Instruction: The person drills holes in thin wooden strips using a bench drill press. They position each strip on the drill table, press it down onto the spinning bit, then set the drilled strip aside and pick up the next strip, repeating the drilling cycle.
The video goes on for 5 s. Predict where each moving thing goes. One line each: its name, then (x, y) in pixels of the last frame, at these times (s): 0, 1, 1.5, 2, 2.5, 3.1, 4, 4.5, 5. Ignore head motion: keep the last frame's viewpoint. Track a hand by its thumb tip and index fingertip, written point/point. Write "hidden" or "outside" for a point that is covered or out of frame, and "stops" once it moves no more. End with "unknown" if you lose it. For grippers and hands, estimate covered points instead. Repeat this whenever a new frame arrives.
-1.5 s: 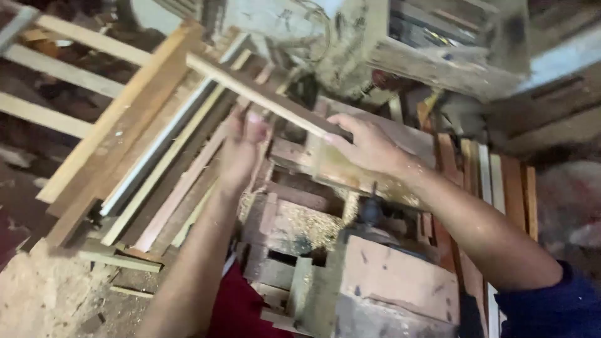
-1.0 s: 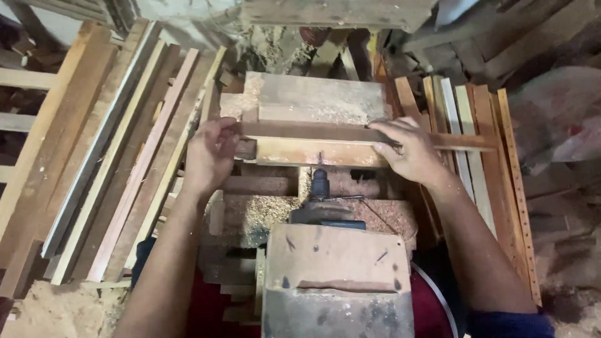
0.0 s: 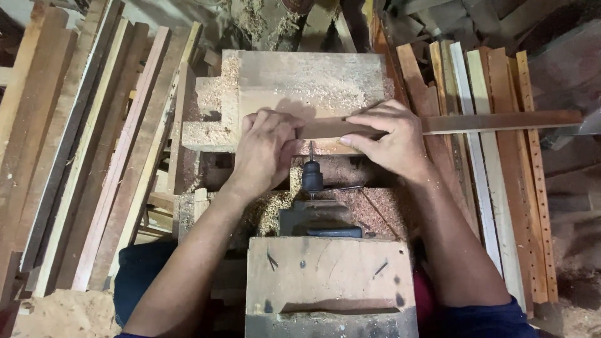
brown wooden strip with orange end: (423, 125) (418, 132) (415, 132) (407, 133) (397, 129) (390, 130) (382, 126) (374, 126) (371, 130)
left hand: (299, 142)/(299, 137) (291, 145)/(293, 131) (284, 149)/(288, 134) (281, 159)/(282, 127) (272, 148)/(272, 129) (283, 144)/(283, 126) (275, 151)/(267, 128) (265, 147)/(262, 126) (270, 147)/(265, 130)
right hand: (343, 138)/(346, 120) (335, 141)/(338, 126) (328, 143)/(330, 127) (332, 140)/(336, 120) (347, 142)/(355, 122) (339, 140)/(346, 124) (338, 139)/(346, 119) (348, 140)/(357, 119) (345, 142)/(354, 122)

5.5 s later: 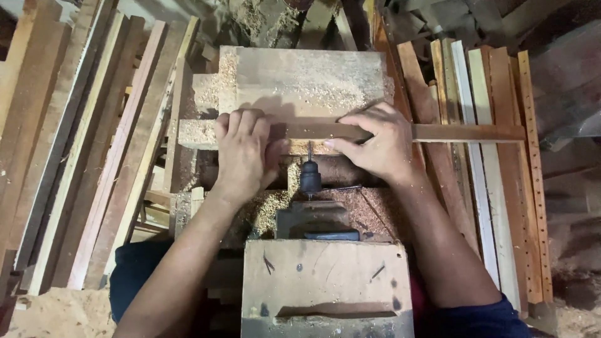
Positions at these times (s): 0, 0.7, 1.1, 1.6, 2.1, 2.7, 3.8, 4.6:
brown wooden strip with orange end: (368, 132) (349, 126) (350, 128) (346, 128) (338, 132) (325, 131) (309, 130) (293, 130)
left hand: (281, 147)/(270, 126) (264, 145)/(256, 128) (268, 146)/(257, 127) (271, 170)/(271, 127) (286, 147)/(274, 126) (264, 148)/(257, 125) (281, 146)/(273, 124) (262, 149)/(259, 124)
right hand: (329, 142)/(341, 125) (343, 141)/(352, 120) (343, 141)/(354, 122) (340, 141)/(348, 123) (330, 142)/(340, 125) (348, 142)/(359, 123) (334, 143)/(345, 124) (342, 145)/(354, 123)

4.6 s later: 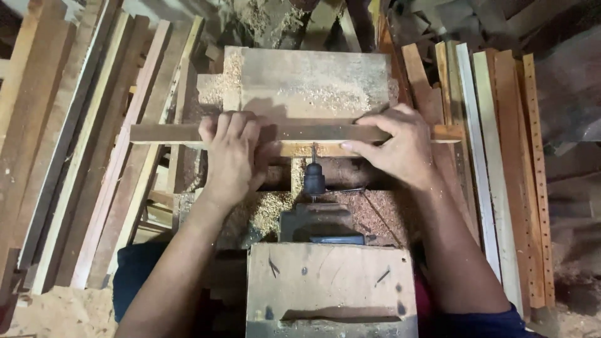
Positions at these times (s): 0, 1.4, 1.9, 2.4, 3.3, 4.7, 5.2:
brown wooden strip with orange end: (297, 132) (278, 135) (266, 130) (261, 134) (245, 131) (225, 133) (211, 131)
left hand: (266, 151)/(263, 126) (286, 149)/(279, 130) (286, 148)/(277, 124) (284, 150)/(271, 135) (287, 146)/(279, 125) (291, 149)/(284, 133) (295, 147)/(290, 127)
right hand: (346, 147)/(358, 126) (331, 146)/(341, 129) (347, 146)/(356, 124) (342, 145)/(353, 128) (344, 145)/(351, 125) (344, 144)/(351, 129) (336, 145)/(339, 126)

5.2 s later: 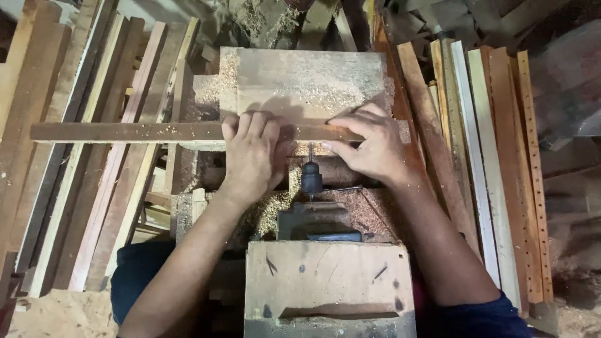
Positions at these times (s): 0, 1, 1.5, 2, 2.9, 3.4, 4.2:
brown wooden strip with orange end: (204, 132) (190, 134) (186, 134) (172, 133) (156, 134) (157, 138) (150, 137)

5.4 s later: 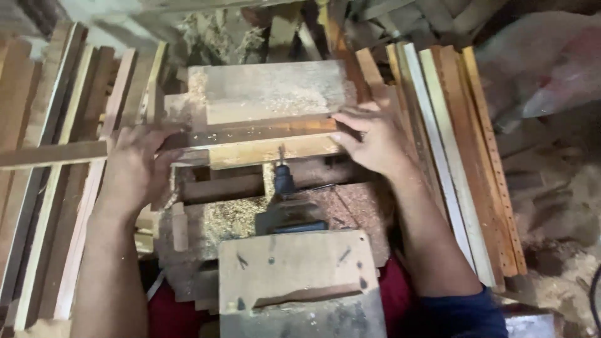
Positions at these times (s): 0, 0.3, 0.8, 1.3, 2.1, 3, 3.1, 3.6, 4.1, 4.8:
brown wooden strip with orange end: (155, 144) (205, 108) (446, 132) (447, 153) (432, 148) stops
gray wooden strip with white edge: (40, 160) (40, 160) (40, 160) (40, 160) (40, 160) (88, 149) (135, 143) (265, 117) (356, 125) (388, 128)
left hand: (180, 153)/(181, 129) (279, 147)/(287, 125) (457, 149)/(453, 148) (440, 140)/(434, 142) (134, 202)/(124, 184) (25, 280)/(18, 270) (30, 290)/(33, 274) (103, 194)/(92, 173) (241, 147)/(243, 134) (277, 147)/(278, 141)
right hand: (334, 133)/(333, 112) (359, 164)/(360, 141) (472, 213)/(490, 198) (462, 204)/(474, 191) (231, 187)/(208, 165) (63, 216)/(33, 194) (70, 226)/(28, 197) (227, 147)/(209, 129) (346, 142)/(344, 123) (319, 142)/(322, 127)

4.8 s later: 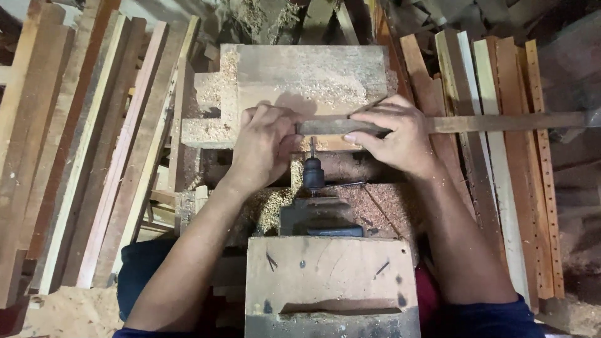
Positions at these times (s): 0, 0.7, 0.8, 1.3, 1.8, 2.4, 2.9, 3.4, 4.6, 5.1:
gray wooden strip with white edge: (424, 125) (426, 126) (419, 127) (414, 128) (416, 128) (401, 126) (395, 125) (392, 127) (378, 122) (376, 128)
left hand: (299, 137)/(301, 130) (300, 145)/(300, 138) (300, 140)/(297, 131) (295, 143)/(291, 134) (295, 139)/(299, 131) (265, 164)/(280, 136) (291, 139)/(283, 126) (289, 145)/(286, 130) (294, 135)/(286, 121) (288, 142)/(278, 131)
right hand: (347, 135)/(352, 120) (348, 138)/(352, 123) (343, 135)/(347, 121) (335, 138)/(340, 123) (340, 138)/(341, 120) (345, 139)/(351, 123) (338, 135)/(343, 120) (330, 140)/(338, 123) (344, 133)/(349, 119) (332, 139)/(341, 123)

